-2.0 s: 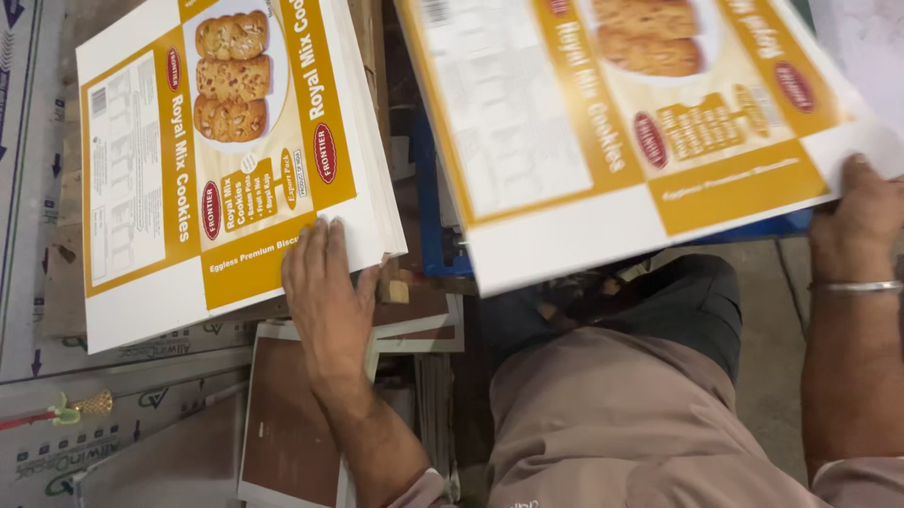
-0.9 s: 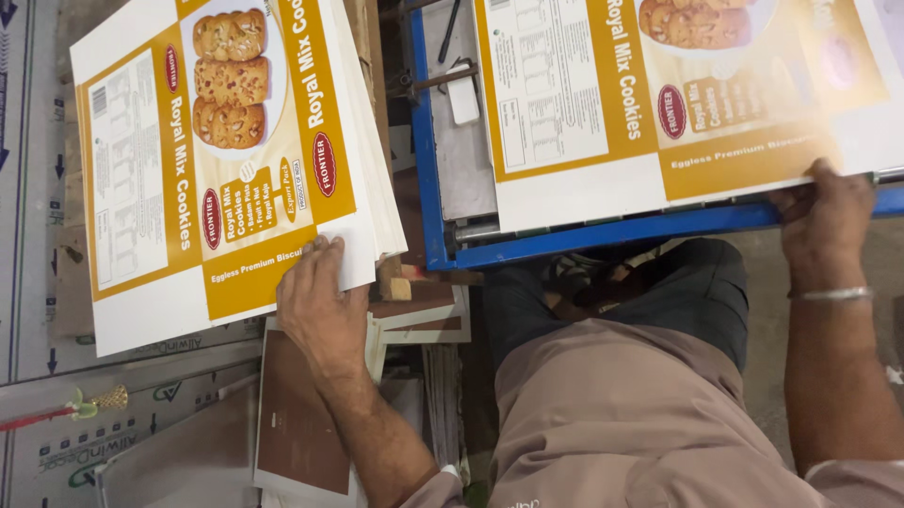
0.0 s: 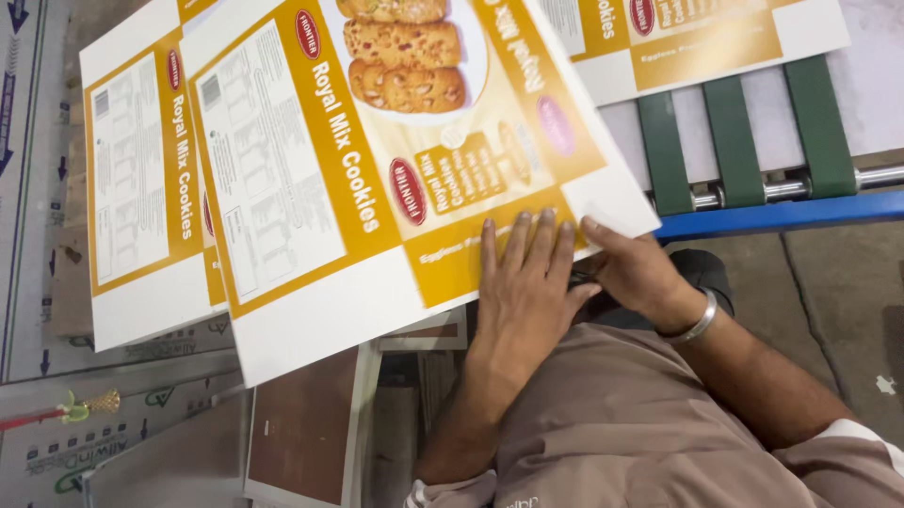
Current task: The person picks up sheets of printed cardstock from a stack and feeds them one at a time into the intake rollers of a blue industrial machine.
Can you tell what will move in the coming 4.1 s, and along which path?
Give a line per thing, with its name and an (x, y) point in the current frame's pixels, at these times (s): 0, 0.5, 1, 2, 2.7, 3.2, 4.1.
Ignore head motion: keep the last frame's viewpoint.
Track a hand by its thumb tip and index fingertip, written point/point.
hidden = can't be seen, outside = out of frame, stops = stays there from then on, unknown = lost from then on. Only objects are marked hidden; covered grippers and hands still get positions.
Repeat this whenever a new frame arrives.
printed cookie box sheet: (388, 120) (658, 44) (659, 122) (647, 16) (647, 16) hidden hidden
printed cookie box sheet: (162, 162) (162, 162) (162, 162) (215, 139) (394, 101) (688, 48) (661, 56)
left hand: (591, 285)/(561, 226) (361, 249)/(331, 210) (353, 244)/(335, 214) (286, 266)/(275, 236) (560, 281)/(547, 229) (354, 240)/(324, 207) (349, 241)/(330, 214)
right hand: (591, 225)/(577, 199) (843, 127)/(830, 106) (871, 249)/(859, 229) (738, 208)/(719, 201) (595, 187)/(584, 157) (854, 115)/(834, 95) (819, 121)/(840, 100)

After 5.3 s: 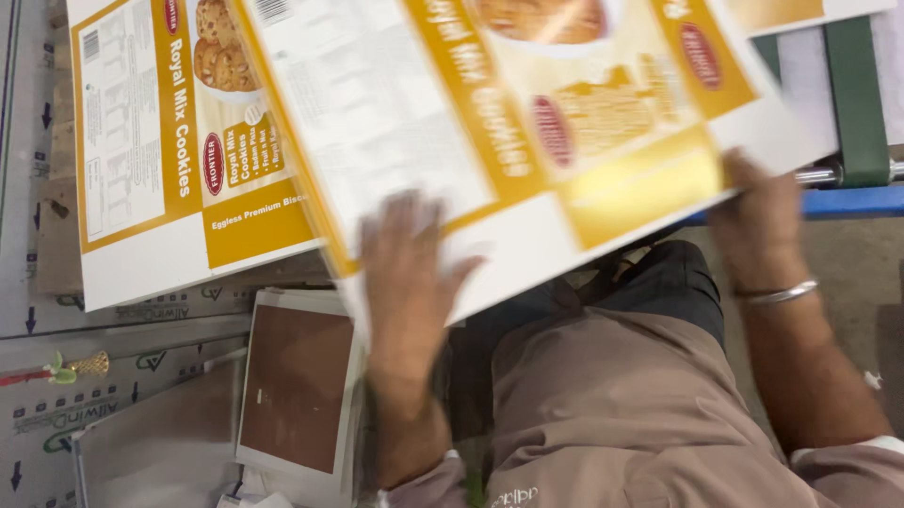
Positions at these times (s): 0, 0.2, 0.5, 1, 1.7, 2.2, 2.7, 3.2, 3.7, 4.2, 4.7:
printed cookie box sheet: (508, 78) (641, 64) (703, 65) (689, 107) (719, 45) (719, 45) hidden hidden hidden hidden hidden
printed cookie box sheet: (198, 106) (198, 106) (198, 106) (198, 106) (219, 114) (441, 114) (702, 81) (711, 104) (696, 87) (679, 34) (687, 21)
left hand: (486, 259)/(440, 197) (380, 236)/(333, 191) (350, 233)/(332, 203) (350, 246)/(330, 217) (288, 238)/(274, 209) (606, 360)/(567, 262) (449, 265)/(381, 219) (421, 241)/(365, 193) (351, 218)/(337, 211) (359, 243)/(334, 220) (315, 246)/(294, 205)
right hand: (732, 151)/(742, 108) (848, 130)/(850, 97) (892, 174)/(877, 152) (900, 224)/(880, 208) (736, 207)/(718, 196) (671, 186)/(674, 146) (824, 221)/(842, 190) (839, 224)/(846, 201) (861, 188)/(860, 167) (817, 166)/(811, 153) (759, 197)/(743, 186)

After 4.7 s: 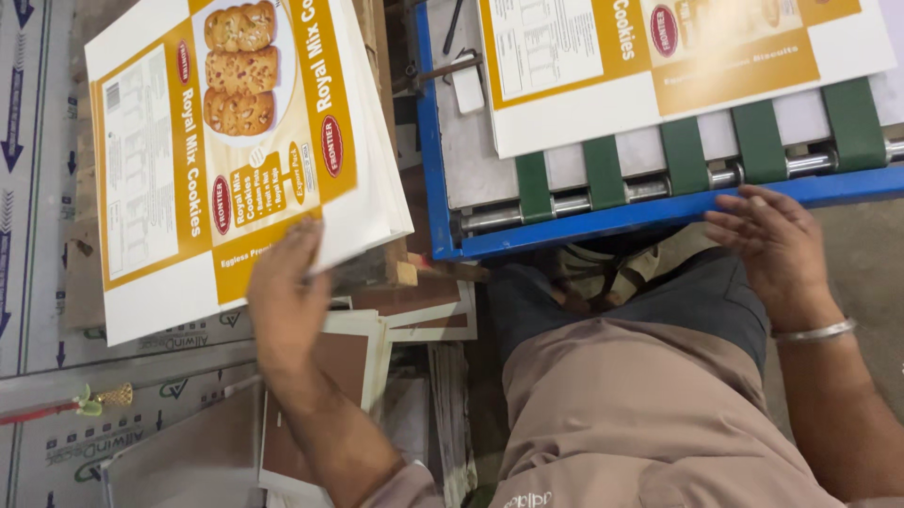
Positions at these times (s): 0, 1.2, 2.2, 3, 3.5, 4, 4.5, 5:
printed cookie box sheet: (229, 138) (705, 100) (682, 15) (682, 15) (682, 15) hidden hidden hidden
printed cookie box sheet: hidden (239, 128) (239, 128) (242, 144) (308, 109) (658, 57) (702, 77) (699, 0)
left hand: (322, 256)/(302, 217) (372, 233)/(343, 202) (370, 238)/(346, 207) (365, 259)/(347, 223) (455, 216)/(442, 177) (420, 234)/(379, 193) (387, 246)/(363, 210) (376, 273)/(358, 229)
right hand: (758, 197)/(743, 186) (868, 223)/(868, 197) (828, 168)/(830, 158) (814, 179)/(820, 165) (649, 216)/(622, 193) (858, 119)/(864, 84) (891, 173)/(871, 150) (806, 102)/(798, 89)

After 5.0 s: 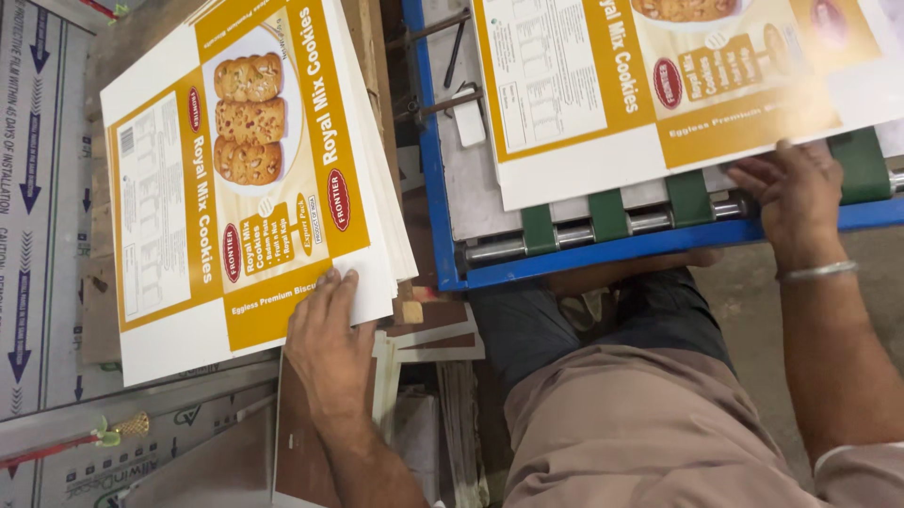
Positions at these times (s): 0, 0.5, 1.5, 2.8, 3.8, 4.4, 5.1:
printed cookie box sheet: (237, 183) (238, 185) (697, 77) (670, 48) hidden hidden hidden
printed cookie box sheet: hidden (357, 220) (357, 220) (232, 180) (628, 79) (685, 134) (679, 58)
left hand: (367, 315)/(349, 274) (308, 308)/(291, 269) (370, 280)/(359, 248) (333, 309)/(321, 267) (400, 281)/(368, 239) (372, 276)/(353, 240) (374, 286)/(356, 254)
right hand: (784, 140)/(776, 127) (658, 214)/(635, 199) (854, 189)/(846, 159) (776, 197)/(761, 189) (832, 137)/(839, 101) (872, 236)/(864, 212) (692, 290)/(662, 296)

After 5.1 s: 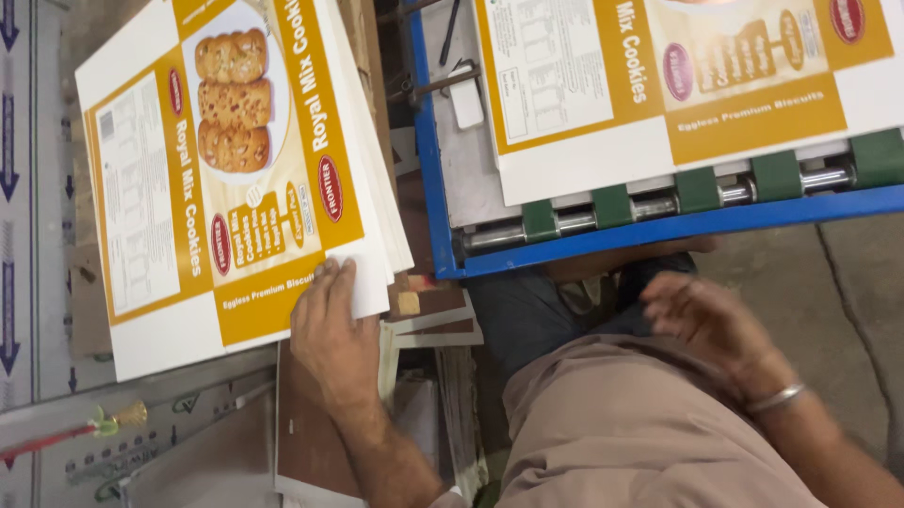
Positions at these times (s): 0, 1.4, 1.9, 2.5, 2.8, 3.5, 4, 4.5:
printed cookie box sheet: (223, 172) (563, 82) (704, 89) (698, 28) (717, 17) (717, 17) hidden hidden
printed cookie box sheet: hidden (221, 156) (221, 156) (221, 156) (217, 168) (487, 99) (699, 50) (697, 98)
left hand: (367, 294)/(347, 262) (473, 289)/(433, 241) (365, 277)/(354, 251) (369, 287)/(352, 255) (322, 300)/(307, 259) (488, 293)/(444, 241) (389, 261)/(360, 230) (376, 270)/(358, 247)
right hand: (692, 287)/(662, 291) (787, 130)/(805, 82) outside/(892, 170) (823, 125)/(818, 106) (760, 169)/(745, 160) (750, 148)/(742, 123) (883, 132)/(875, 110) outside/(893, 181)

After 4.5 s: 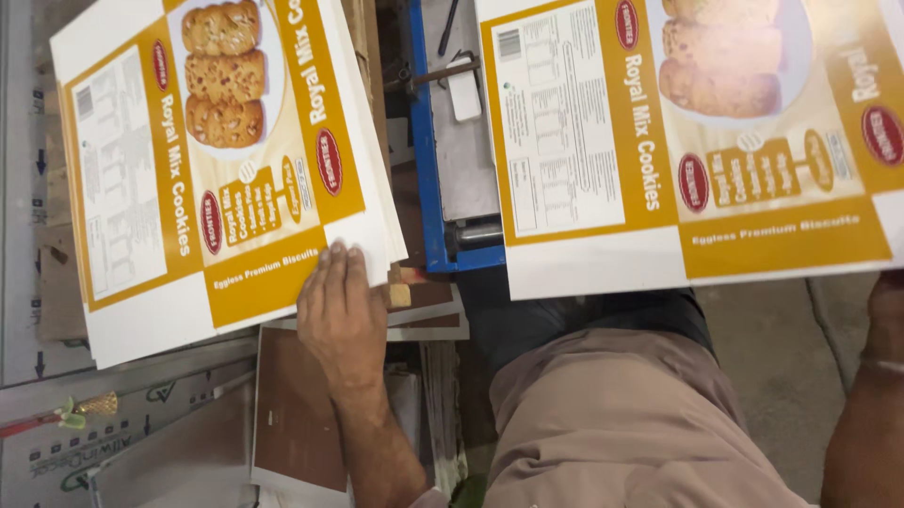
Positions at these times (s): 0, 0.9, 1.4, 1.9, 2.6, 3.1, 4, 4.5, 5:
printed cookie box sheet: (699, 113) (693, 39) (693, 39) hidden hidden hidden hidden hidden hidden
printed cookie box sheet: (212, 152) (213, 165) (406, 107) (704, 37) (690, 94) (684, 32) (684, 32) hidden hidden
printed cookie box sheet: hidden hidden (131, 192) (131, 192) (223, 159) (216, 162) (529, 106) (714, 71) (697, 121)
printed cookie box sheet: hidden hidden hidden hidden hidden hidden (192, 141) (192, 141) (211, 139)
left hand: (370, 271)/(353, 247) (301, 301)/(290, 254) (587, 303)/(558, 238) (377, 256)/(350, 228) (372, 269)/(342, 243) (368, 288)/(341, 251) (454, 295)/(397, 238) (359, 256)/(337, 235) (355, 260)/(339, 246)
right hand: (895, 225)/(881, 203) (761, 194)/(743, 183) (620, 206)/(611, 168) (857, 170)/(861, 135) (881, 210)/(866, 185) (798, 179)/(784, 173) (761, 164)/(778, 122) (875, 156)/(849, 134) (890, 238)/(872, 218)

